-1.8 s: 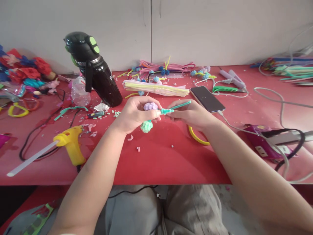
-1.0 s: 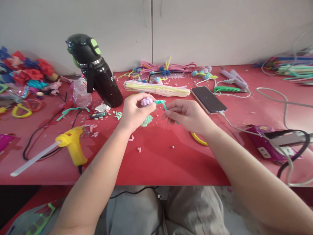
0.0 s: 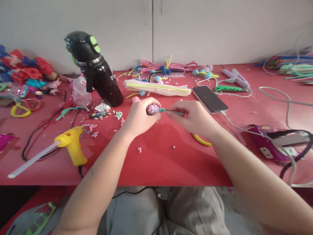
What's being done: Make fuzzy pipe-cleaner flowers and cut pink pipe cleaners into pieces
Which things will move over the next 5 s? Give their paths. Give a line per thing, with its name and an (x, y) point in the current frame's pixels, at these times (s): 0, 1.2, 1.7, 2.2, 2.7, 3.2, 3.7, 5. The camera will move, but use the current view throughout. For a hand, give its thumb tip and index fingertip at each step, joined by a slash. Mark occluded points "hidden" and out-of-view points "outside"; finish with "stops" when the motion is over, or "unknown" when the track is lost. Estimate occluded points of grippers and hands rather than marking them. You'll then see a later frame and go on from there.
green and purple pipe-cleaner flower sprig: (156, 110) (159, 110) (159, 111) (162, 118) (158, 112) (160, 117) (161, 117) (155, 118)
left hand: (157, 115)/(160, 110) (165, 108)/(165, 110) (161, 114)/(162, 118) (168, 120)/(167, 124) (162, 113)/(162, 118) (168, 117)/(167, 120) (163, 119)/(164, 124) (166, 111)/(164, 119)
right hand: (168, 114)/(166, 117) (165, 113)/(166, 115) (167, 113)/(168, 118) (169, 116)/(171, 118) (174, 113)/(171, 117) (174, 114)/(171, 118) (179, 113)/(173, 117) (167, 111)/(170, 114)

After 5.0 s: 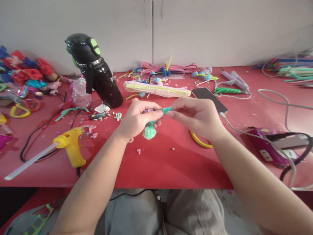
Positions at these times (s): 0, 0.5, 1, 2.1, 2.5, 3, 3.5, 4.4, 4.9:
green and purple pipe-cleaner flower sprig: (155, 120) (156, 122) (152, 121) (159, 117) (160, 118) (161, 121) (162, 124) (161, 119) (161, 121)
left hand: (165, 113)/(163, 121) (167, 115)/(164, 121) (165, 112)/(162, 117) (174, 117)/(166, 115) (165, 115)/(165, 117) (161, 113)/(161, 121) (164, 115)/(161, 125) (165, 111)/(160, 124) (165, 109)/(162, 113)
right hand: (166, 114)/(169, 116) (168, 113)/(164, 115) (169, 113)/(164, 116) (172, 111)/(175, 118) (168, 111)/(172, 120) (168, 113)/(169, 120) (169, 114)/(169, 121) (166, 111)/(168, 114) (170, 110)/(173, 112)

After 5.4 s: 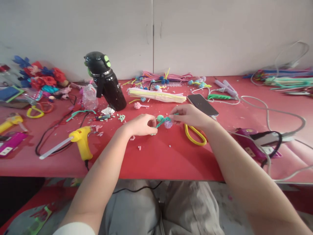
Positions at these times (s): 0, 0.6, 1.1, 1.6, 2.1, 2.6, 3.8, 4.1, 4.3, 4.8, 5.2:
green and purple pipe-cleaner flower sprig: (162, 121) (155, 102) (157, 107) (164, 98) (166, 97) (166, 98) (164, 108) (162, 111) (162, 115) (158, 104) (164, 99)
left hand: (156, 132)/(154, 129) (158, 103)/(156, 107) (159, 103)/(155, 114) (160, 110)/(160, 109) (168, 111)/(165, 114) (162, 107)/(160, 110) (159, 110)/(154, 106) (161, 112)/(156, 107) (159, 117)/(156, 110) (152, 106)/(150, 103) (160, 110)/(158, 103)
right hand: (167, 118)/(171, 118) (160, 114)/(160, 110) (156, 114)/(161, 116) (164, 108)/(169, 111) (164, 106)/(168, 112) (167, 104)/(169, 104) (170, 104)/(174, 104) (165, 107)/(170, 106) (166, 112)/(168, 110) (171, 100)/(169, 100) (158, 110)/(158, 111)

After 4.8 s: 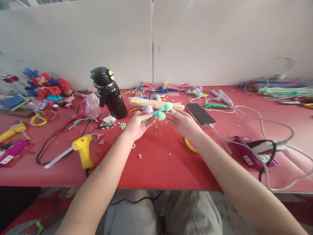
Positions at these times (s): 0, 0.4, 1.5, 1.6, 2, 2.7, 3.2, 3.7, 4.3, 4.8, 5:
green and purple pipe-cleaner flower sprig: (158, 112) (164, 109) (197, 92) stops
pink pipe-cleaner flower: (137, 113) (137, 113) (138, 114) (138, 114) (138, 114) (152, 117) (148, 114) (153, 116) (143, 108) (159, 116) (156, 115)
left hand: (152, 115)/(151, 112) (160, 119)/(159, 113) (147, 114)/(147, 110) (141, 112)/(141, 109) (137, 118)/(140, 112) (154, 119)/(153, 112) (150, 114)/(150, 112) (155, 116)/(155, 114) (142, 105)/(141, 110) (159, 113)/(156, 115) (156, 111)/(155, 115)
right hand: (171, 109)/(169, 109) (159, 119)/(158, 120) unknown

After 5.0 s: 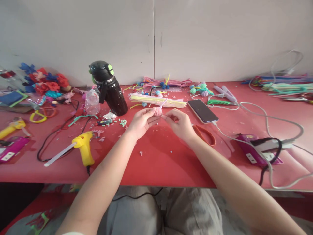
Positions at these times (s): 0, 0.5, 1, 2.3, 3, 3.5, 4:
pink pipe-cleaner flower: (158, 112) (136, 102) (132, 99) (159, 109) (159, 107) stops
bundle of yellow and pink pipe cleaners: (158, 101) (158, 101) (158, 101) (162, 98) (165, 96) (167, 92) (166, 92)
left hand: (158, 108)/(157, 112) (139, 100)/(135, 102) (135, 98)/(131, 98) (139, 104)/(142, 97) (154, 101)/(158, 93) (157, 87)/(158, 89) (155, 99)/(155, 98)
right hand: (162, 116)/(165, 120) (174, 105)/(174, 114) (182, 101)/(182, 111) (167, 115)/(167, 123) (167, 112)/(169, 122) stops

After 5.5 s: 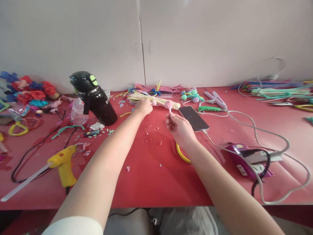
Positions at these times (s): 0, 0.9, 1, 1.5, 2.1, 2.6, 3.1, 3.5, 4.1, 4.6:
pink pipe-cleaner flower: (169, 104) (152, 115) (154, 112) (155, 114) (163, 107) (161, 126) (167, 123) (163, 124) stops
bundle of yellow and pink pipe cleaners: (156, 100) (151, 106) stops
lilac pipe-cleaner flower: (154, 102) (146, 126) (142, 126) (143, 122) (143, 122) (140, 119) (141, 120) (149, 128) (152, 119) (156, 120)
lilac pipe-cleaner flower: hidden hidden hidden hidden hidden (137, 121) (138, 122) (146, 126) (143, 118) (148, 119)
left hand: (152, 106)/(150, 105) (149, 128)/(143, 134) (146, 128)/(141, 134) (145, 125)/(143, 128) (142, 125)/(142, 125) (141, 122)/(139, 123) (142, 122)/(140, 123) (146, 130)/(148, 126) (144, 121)/(144, 125) (153, 129)/(151, 127)
right hand: (169, 113)/(167, 117) (156, 121)/(157, 126) (159, 119)/(159, 124) (160, 120)/(159, 125) (167, 115)/(167, 121) (159, 127)/(159, 129) (172, 129)/(170, 130) (153, 128)/(156, 134) (155, 131)/(157, 128) (149, 134)/(151, 135)

